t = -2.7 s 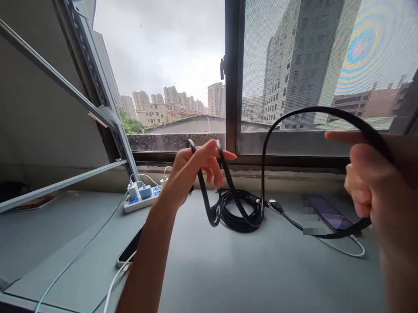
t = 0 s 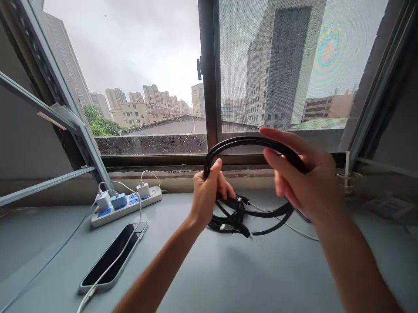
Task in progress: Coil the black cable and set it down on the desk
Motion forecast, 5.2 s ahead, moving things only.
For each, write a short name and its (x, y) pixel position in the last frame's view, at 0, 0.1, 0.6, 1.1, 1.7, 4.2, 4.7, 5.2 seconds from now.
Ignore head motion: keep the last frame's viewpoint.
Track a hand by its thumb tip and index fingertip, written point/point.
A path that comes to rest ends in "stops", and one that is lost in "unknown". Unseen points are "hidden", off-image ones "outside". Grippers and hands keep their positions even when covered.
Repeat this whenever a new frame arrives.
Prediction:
black cable: (255, 184) (266, 184) (268, 182) (241, 156) (233, 168) (206, 178) (218, 183) (241, 191)
left hand: (223, 160)/(219, 189) (233, 167)/(234, 191) (259, 197)/(266, 223) (217, 155)/(222, 154) (220, 156)/(218, 158) (201, 153)/(184, 175) (216, 172)/(191, 183) (227, 170)/(199, 194)
right hand: (262, 156)/(259, 130) (272, 155)/(270, 128) (289, 182)/(304, 140) (264, 142)/(265, 120) (249, 156)/(246, 135) unknown

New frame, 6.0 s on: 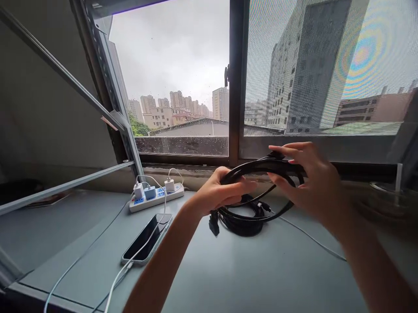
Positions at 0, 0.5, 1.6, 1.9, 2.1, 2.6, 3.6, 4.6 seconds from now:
black cable: (260, 190) (247, 177) (260, 181) (270, 184) (265, 185) (255, 186) (240, 199) (240, 204)
left hand: (261, 184)/(238, 196) (249, 158)/(225, 174) (248, 162)/(223, 186) (251, 162)/(225, 186) (250, 156)/(221, 182) (250, 158)/(224, 184) (229, 196)/(226, 193) (227, 200)/(220, 194)
right hand: (272, 172)/(271, 149) (257, 167)/(267, 178) (264, 177)/(278, 204) (279, 173)/(290, 209) (295, 154)/(267, 179) (267, 174)/(251, 156) (255, 194)/(252, 183) (254, 196)/(253, 191)

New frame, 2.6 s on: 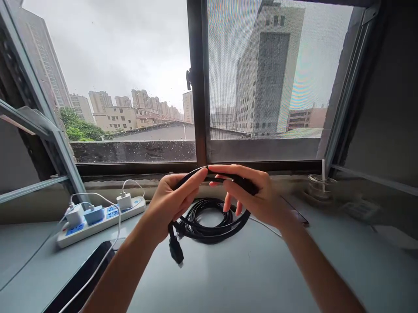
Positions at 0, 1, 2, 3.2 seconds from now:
black cable: (210, 202) (211, 210) (210, 214) (210, 215)
left hand: (206, 171)/(180, 201) (198, 208)/(196, 205) (197, 213)/(189, 208) (179, 208)/(178, 216)
right hand: (222, 187)/(207, 168) (225, 201)/(221, 191) (224, 204)/(223, 199) (228, 201)/(231, 207)

